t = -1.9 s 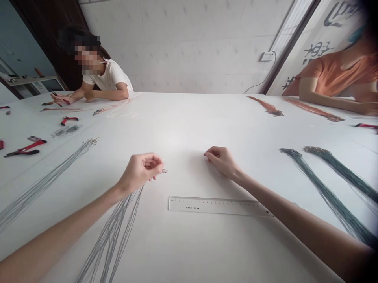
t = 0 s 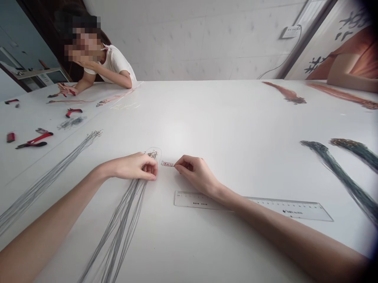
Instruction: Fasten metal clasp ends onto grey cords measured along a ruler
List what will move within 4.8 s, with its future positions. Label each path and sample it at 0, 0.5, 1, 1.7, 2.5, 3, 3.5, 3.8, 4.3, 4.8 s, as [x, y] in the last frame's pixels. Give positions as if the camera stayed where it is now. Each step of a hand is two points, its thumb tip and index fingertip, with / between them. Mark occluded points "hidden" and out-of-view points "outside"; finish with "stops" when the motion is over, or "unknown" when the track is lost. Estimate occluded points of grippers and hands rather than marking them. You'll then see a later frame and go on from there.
grey cord with metal clasp: hidden [156, 156] [158, 156] [175, 171] [177, 177] [178, 177] [179, 183] [181, 188] stops
left hand: [155, 175]/[153, 178] [157, 157]/[155, 160] [157, 156]/[156, 157] [173, 170]/[174, 173] [172, 176]/[175, 181] [171, 176]/[174, 181] [172, 182]/[175, 187] [174, 186]/[176, 191] [173, 189]/[175, 194] [175, 190]/[178, 197]
right hand: [179, 166]/[177, 172] [180, 165]/[178, 171] [180, 165]/[179, 171] [181, 172]/[182, 178] [182, 177]/[182, 183] [184, 177]/[183, 181] [187, 184]/[188, 188] [188, 188]/[188, 192] [188, 189]/[189, 194] [188, 189]/[191, 194]

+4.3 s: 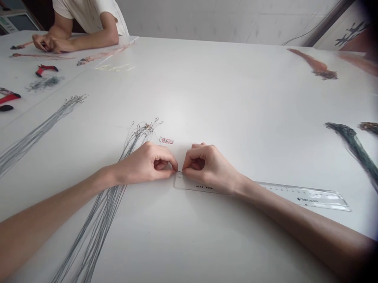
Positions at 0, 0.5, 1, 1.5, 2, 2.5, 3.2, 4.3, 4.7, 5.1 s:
grey cord with metal clasp: [180, 171] [180, 172] [180, 172] [180, 172] [180, 172] [179, 172] [180, 166] [185, 165] [188, 168] [189, 172]
left hand: [172, 169]/[174, 175] [174, 171]/[178, 179] [175, 184]/[173, 180] [175, 184]/[170, 181] [174, 184]/[169, 182] [174, 185]/[170, 182] [171, 173]/[173, 171] [179, 162]/[184, 169] [179, 166]/[185, 173] [182, 167]/[186, 179]
right hand: [190, 171]/[191, 177] [190, 170]/[193, 176] [190, 171]/[191, 176] [190, 171]/[193, 177] [190, 172]/[192, 177] [190, 172]/[192, 176] [187, 168]/[191, 171] [190, 163]/[200, 169] [192, 165]/[203, 169] [193, 170]/[205, 172]

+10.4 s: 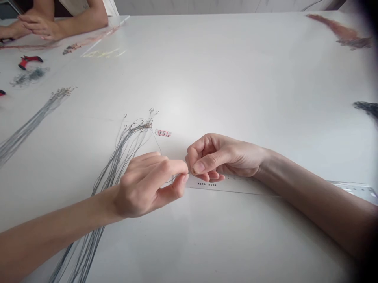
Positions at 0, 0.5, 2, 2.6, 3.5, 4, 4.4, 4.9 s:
grey cord with metal clasp: [190, 174] [190, 174] [186, 168] [187, 167] [177, 147] [180, 116] [255, 58] hidden
left hand: [182, 168]/[184, 180] [182, 168]/[186, 182] [181, 166]/[182, 179] [180, 164]/[181, 176] [170, 149]/[169, 154] [164, 138]/[164, 139] [161, 134]/[161, 135] [143, 119]/[147, 113]

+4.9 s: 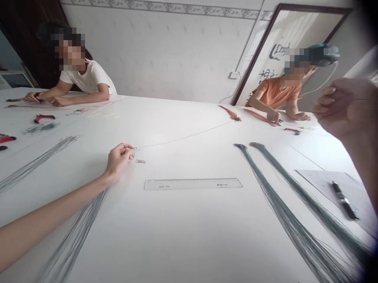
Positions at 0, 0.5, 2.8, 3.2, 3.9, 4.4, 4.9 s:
grey cord with metal clasp: [210, 146] [288, 172] hidden hidden hidden hidden hidden
left hand: [132, 153]/[134, 150] [206, 154]/[208, 141] [299, 258]/[296, 253] [208, 177]/[214, 184] [260, 155]/[262, 155] unknown

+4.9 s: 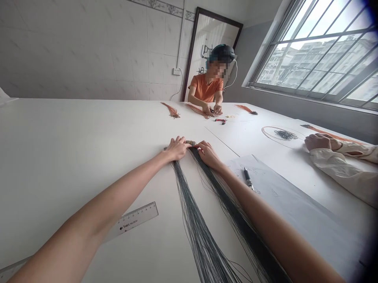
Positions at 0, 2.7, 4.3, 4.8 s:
left hand: [189, 151]/[189, 146] outside outside outside

